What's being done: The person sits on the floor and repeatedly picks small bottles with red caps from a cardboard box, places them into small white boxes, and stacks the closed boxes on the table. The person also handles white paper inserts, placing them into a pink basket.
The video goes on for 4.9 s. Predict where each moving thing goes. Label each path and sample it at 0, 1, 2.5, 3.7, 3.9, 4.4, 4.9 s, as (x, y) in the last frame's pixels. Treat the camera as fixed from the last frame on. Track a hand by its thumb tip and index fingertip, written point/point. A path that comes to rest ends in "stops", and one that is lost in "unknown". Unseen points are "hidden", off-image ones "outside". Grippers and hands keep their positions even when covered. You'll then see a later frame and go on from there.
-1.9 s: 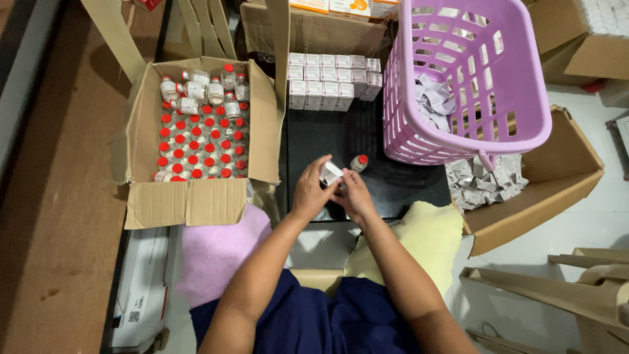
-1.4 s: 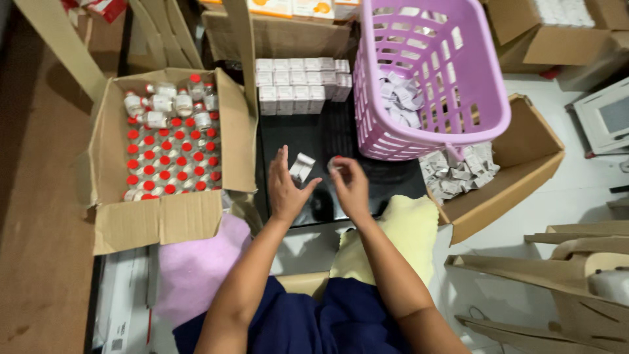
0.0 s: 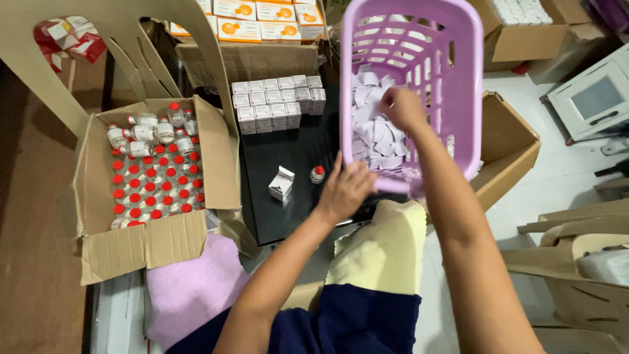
folded white paper insert: (385, 104) (301, 189) (306, 192) (332, 171) (322, 166) (328, 171) hidden
left hand: (375, 189)/(375, 174) (291, 184)/(289, 180) (302, 197)/(297, 183) (323, 183)/(313, 169) (325, 185)/(313, 169) (327, 185)/(311, 169) (324, 184)/(317, 167)
right hand: (382, 106)/(385, 104) (313, 188)/(313, 181) (306, 189)/(306, 185) (338, 174)/(336, 167) (333, 174)/(330, 166) stops

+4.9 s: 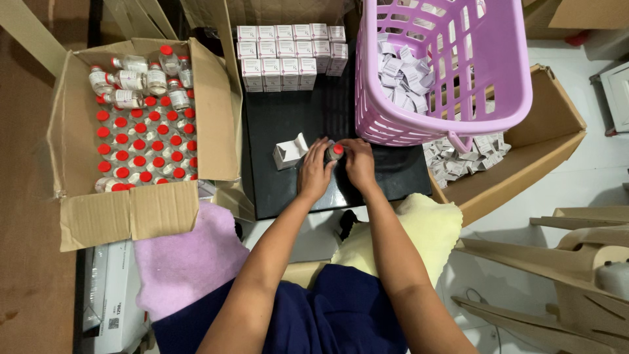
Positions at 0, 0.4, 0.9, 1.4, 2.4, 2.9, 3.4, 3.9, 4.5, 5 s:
small white carton: (289, 153) (294, 151) (301, 156) (319, 178) (321, 182) (306, 165) (306, 165) (306, 173) stops
red-capped glass bottle: (335, 151) (333, 150) (339, 147) (343, 146) (356, 138) (341, 141) (337, 142) (326, 167) (311, 172) (311, 165)
folded white paper insert: hidden hidden hidden (330, 134) (341, 138) (324, 143) (320, 146) (318, 157) hidden hidden
left hand: (333, 161)/(327, 142) (334, 160)/(322, 147) (331, 179)/(325, 160) (320, 162)/(314, 142) (308, 179)/(325, 162) (308, 175)/(312, 161) (296, 174)/(319, 164) (304, 177)/(313, 174) (305, 180)/(301, 156) (306, 178)/(302, 157)
right hand: (348, 149)/(340, 143) (336, 163)/(341, 144) (330, 156)/(344, 138) (334, 151)/(345, 136) (345, 141)/(347, 135) (331, 147)/(331, 138) (326, 149)/(329, 134) (323, 175)/(321, 152) (318, 177)/(314, 160) (317, 171)/(314, 157)

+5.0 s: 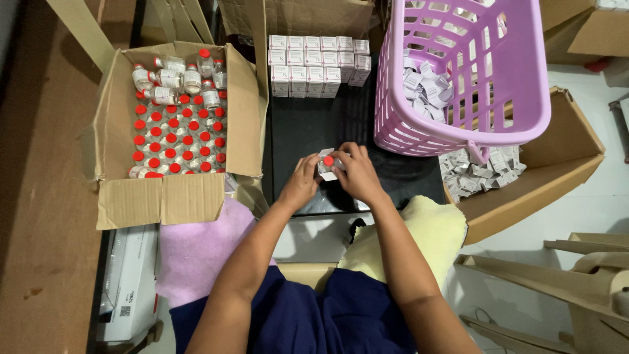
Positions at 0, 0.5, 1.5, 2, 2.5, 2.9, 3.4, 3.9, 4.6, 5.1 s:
small white carton: (326, 166) (325, 164) (327, 163) (323, 166) (325, 164) (342, 142) (356, 98) (346, 87) stops
left hand: (321, 178)/(319, 157) (323, 176)/(321, 157) (329, 173)/(320, 151) (330, 176)/(319, 152) (322, 172)/(317, 154) (333, 156)/(337, 146) (354, 112)/(360, 100) (348, 97)/(351, 91) (355, 109)/(363, 80) (390, 108)/(410, 90)
right hand: (333, 170)/(331, 157) (327, 174)/(324, 166) (343, 159)/(346, 150) (325, 164)/(332, 160) (318, 173)/(322, 166) (338, 164)/(342, 151) (347, 161)/(351, 149) (349, 160)/(352, 148) (369, 149)/(379, 133) (386, 157)/(402, 146)

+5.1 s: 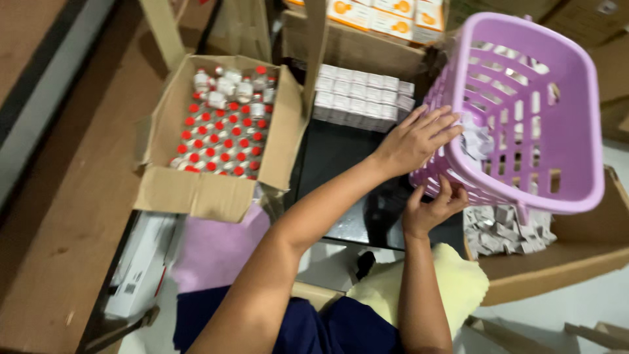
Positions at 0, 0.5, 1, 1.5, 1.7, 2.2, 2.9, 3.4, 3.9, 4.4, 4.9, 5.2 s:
red-capped glass bottle: (224, 87) (241, 87) (305, 117) (377, 184) (378, 191) (381, 194) (381, 194) (381, 194) hidden hidden hidden hidden
small white carton: hidden hidden hidden hidden hidden hidden (456, 242) (524, 259) (380, 180) (357, 178) (355, 182) (353, 181)
left hand: (436, 138)/(459, 124) (248, 107)/(227, 80) (304, 133)/(307, 107) (366, 193)/(382, 182) (367, 199)/(383, 187) (478, 239)/(487, 236) (498, 236)/(506, 228) (507, 270)/(514, 228) (387, 202)/(390, 166) (359, 193)/(347, 170) (363, 191)/(353, 175) (362, 190)/(347, 168)
right hand: (424, 184)/(442, 175) (366, 185)/(368, 174) (356, 177)/(361, 166) (367, 190)/(376, 175) (371, 203)/(387, 177) (492, 228)/(493, 224) (446, 241)/(455, 240) (537, 279)/(539, 275) (400, 179)/(391, 172) (368, 176)/(368, 160) (364, 180)/(361, 168) (354, 186)/(354, 172)

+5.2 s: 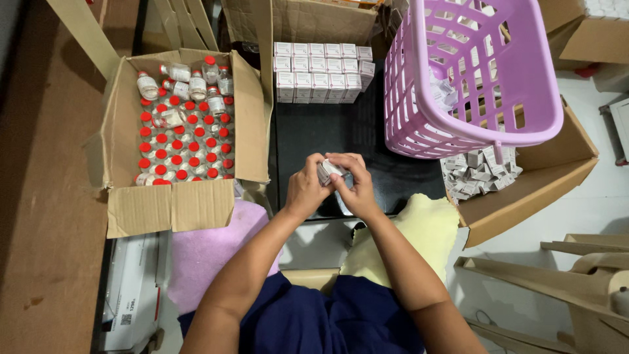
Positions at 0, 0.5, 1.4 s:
left hand: (341, 177)/(322, 158) (338, 176)/(319, 155) (336, 203)/(326, 152)
right hand: (332, 176)/(330, 162) (331, 173)/(331, 168) (353, 161)/(349, 161)

